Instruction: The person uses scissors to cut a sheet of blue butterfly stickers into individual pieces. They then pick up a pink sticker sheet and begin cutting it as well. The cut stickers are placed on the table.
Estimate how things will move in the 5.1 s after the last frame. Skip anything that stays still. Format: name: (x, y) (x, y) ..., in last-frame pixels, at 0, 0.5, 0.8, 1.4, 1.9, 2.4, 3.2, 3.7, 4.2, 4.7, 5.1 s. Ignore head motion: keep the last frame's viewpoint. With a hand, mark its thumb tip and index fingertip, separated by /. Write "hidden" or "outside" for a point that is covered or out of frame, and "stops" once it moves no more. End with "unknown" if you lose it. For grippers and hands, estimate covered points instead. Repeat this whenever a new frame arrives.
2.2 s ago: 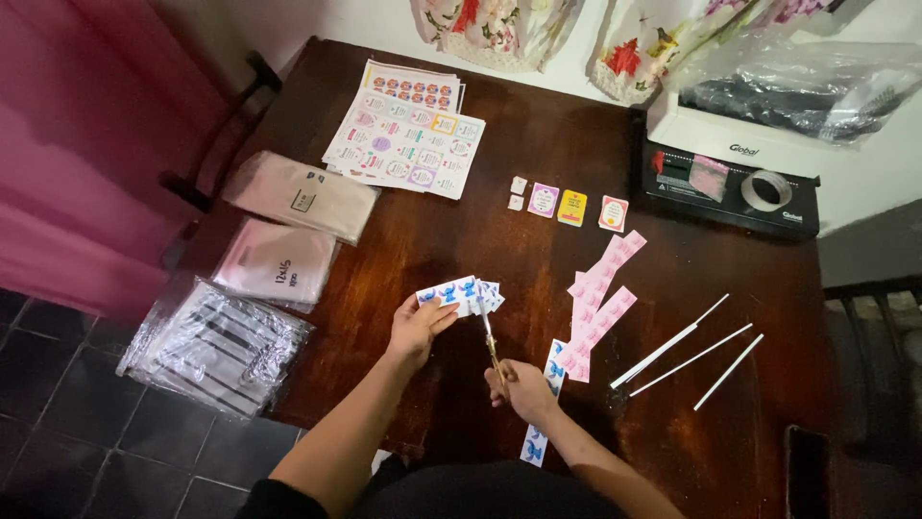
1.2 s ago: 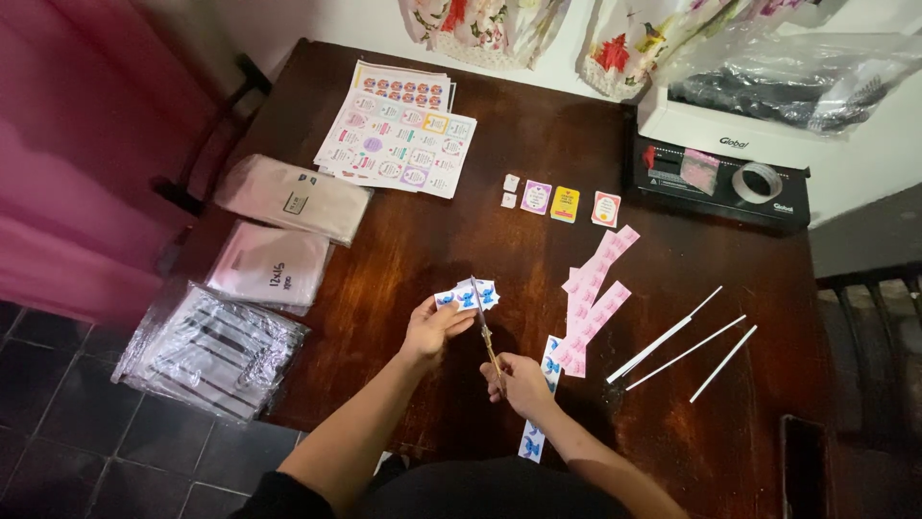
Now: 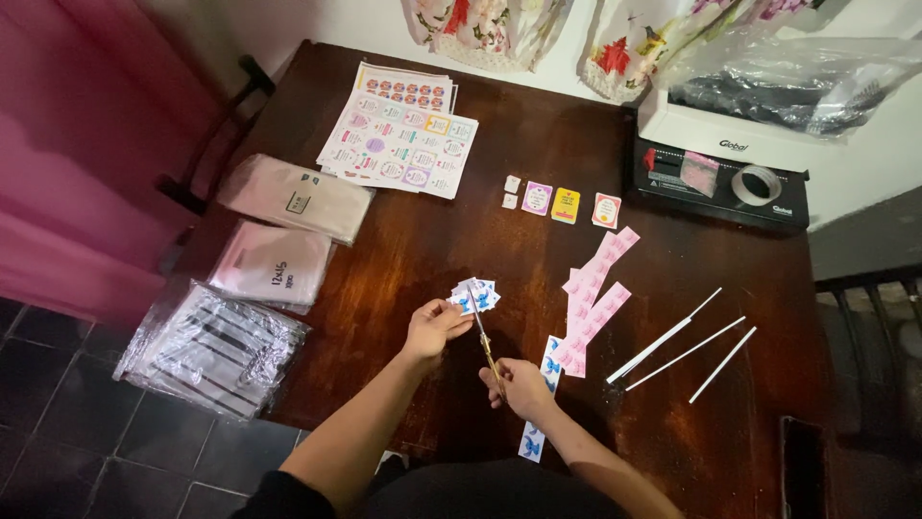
gold-handled scissors: (486, 343) (485, 342) (483, 344) (588, 395) (592, 403) (608, 417) (573, 324) (532, 269) (512, 334) (482, 345) (481, 344)
long blue sticker strip: (543, 392) (543, 392) (543, 392) (543, 392) (543, 392) (543, 392) (510, 385) (451, 308) (424, 298) stops
left hand: (458, 305)/(460, 310) (459, 304)/(458, 309) (449, 305)/(449, 311) (458, 313)/(449, 290) (450, 303)/(439, 290) (540, 358)/(543, 323) (520, 359)/(530, 326) (486, 372)/(489, 358) (446, 299)/(449, 294) (447, 301)/(458, 299) (448, 301)/(459, 297)
right hand: (479, 368)/(493, 388) (479, 371)/(490, 385) (476, 370)/(491, 386) (579, 431)/(582, 446) (583, 441)/(587, 456) (596, 452)/(602, 470) (549, 371)/(576, 368) (499, 308)/(507, 305) (504, 367)/(507, 375) (483, 379)/(482, 390) (482, 383)/(481, 386)

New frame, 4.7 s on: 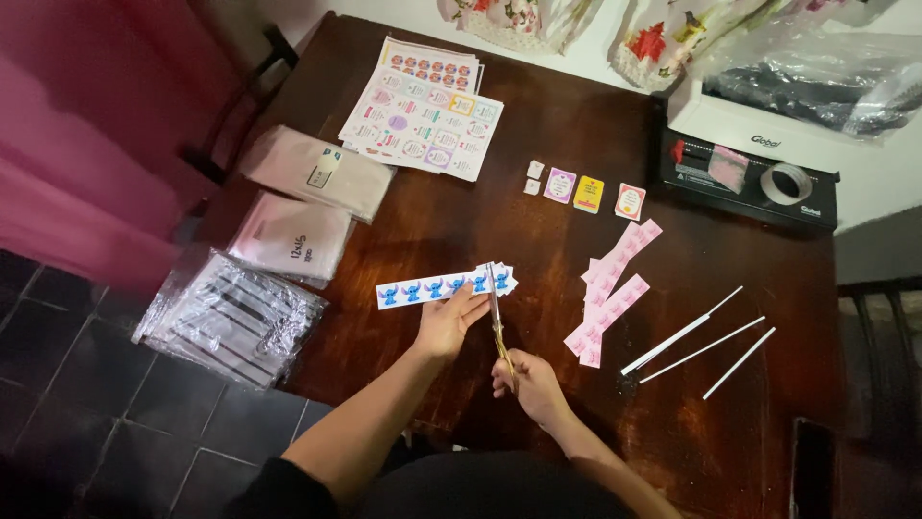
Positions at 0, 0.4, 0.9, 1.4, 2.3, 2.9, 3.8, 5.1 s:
long blue sticker strip: (441, 287) (441, 287) (444, 284) (438, 288) (452, 285) (455, 283) (448, 284) (466, 285)
left hand: (466, 284)/(477, 283) (467, 284)/(478, 281) (468, 281)/(478, 278) (446, 286)/(448, 285) (459, 286)/(466, 283) (460, 285)/(470, 282) (444, 285)/(451, 285) (464, 286)/(474, 285)

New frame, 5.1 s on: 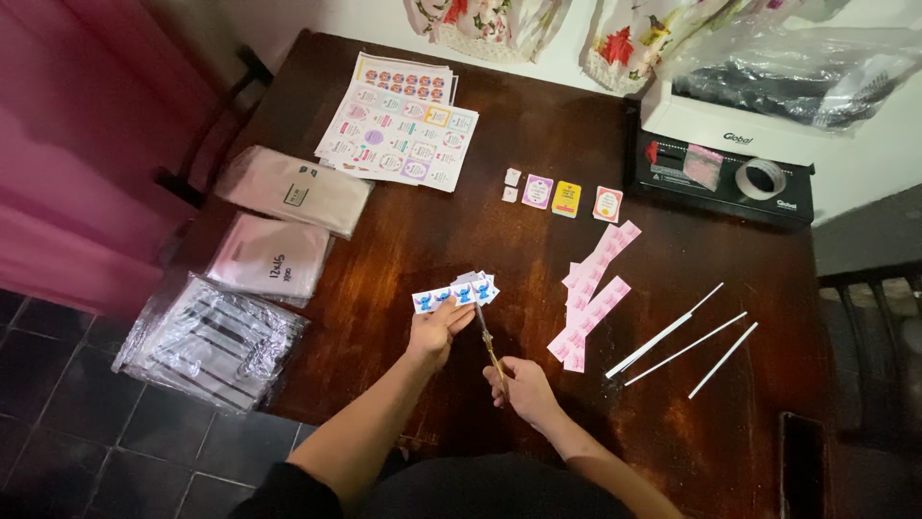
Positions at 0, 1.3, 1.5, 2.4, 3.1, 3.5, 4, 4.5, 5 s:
left hand: (451, 296)/(461, 295) (450, 297)/(458, 296) (451, 298)/(460, 293) (452, 299)/(460, 294) (437, 301)/(439, 303) (436, 295)/(437, 298) (447, 295)/(449, 299) stops

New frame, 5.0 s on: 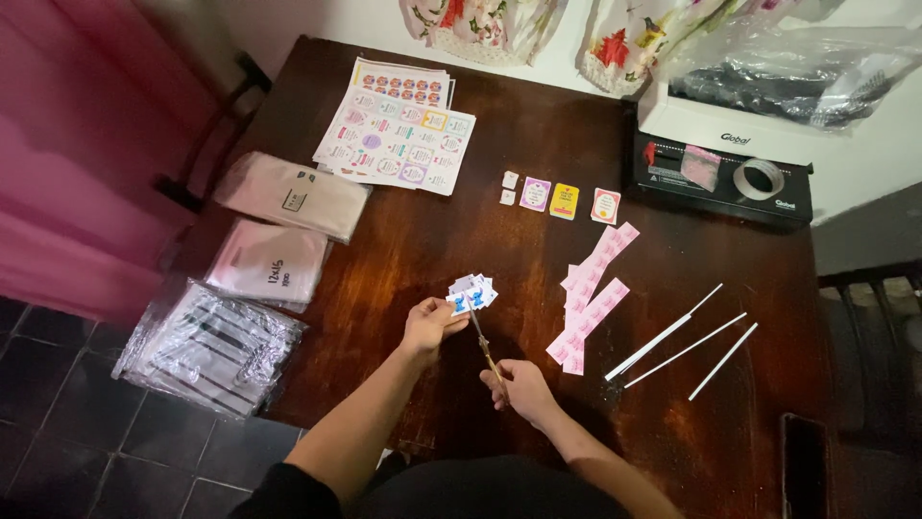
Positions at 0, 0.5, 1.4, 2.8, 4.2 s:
gold-handled scissors: (484, 346) (490, 347) (628, 457) (547, 308) (595, 340)
pink sticker strip: (589, 319) (589, 319) (590, 319) (470, 339) (469, 326)
left hand: (451, 301)/(452, 307) (450, 287)/(451, 292) (559, 344)/(550, 316) (445, 324)/(452, 321) (492, 331)/(493, 324)
right hand: (481, 370)/(491, 388) (486, 377)/(499, 391) (611, 488)/(616, 507) (526, 355)/(535, 347) (578, 357)/(578, 363)

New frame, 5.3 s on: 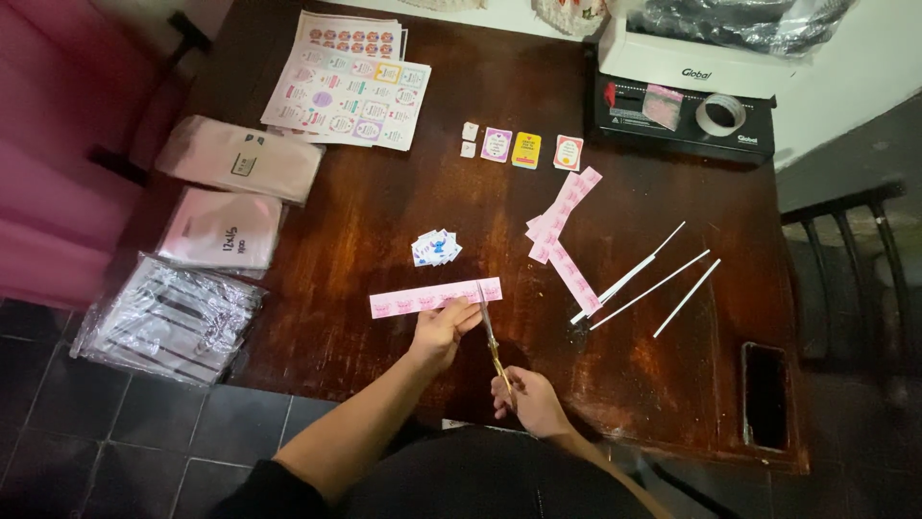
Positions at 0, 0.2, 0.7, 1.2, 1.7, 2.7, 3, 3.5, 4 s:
pink sticker strip: (435, 297) (437, 299) (442, 299) (445, 297) (445, 299) (433, 293) (452, 296) stops
left hand: (463, 298)/(472, 293) (464, 300)/(473, 298) (469, 302)/(478, 299) (472, 299)/(481, 294) (474, 301)/(483, 295) (447, 293)/(452, 291) (465, 298)/(470, 293) (469, 301)/(477, 300) (447, 305)/(449, 307)

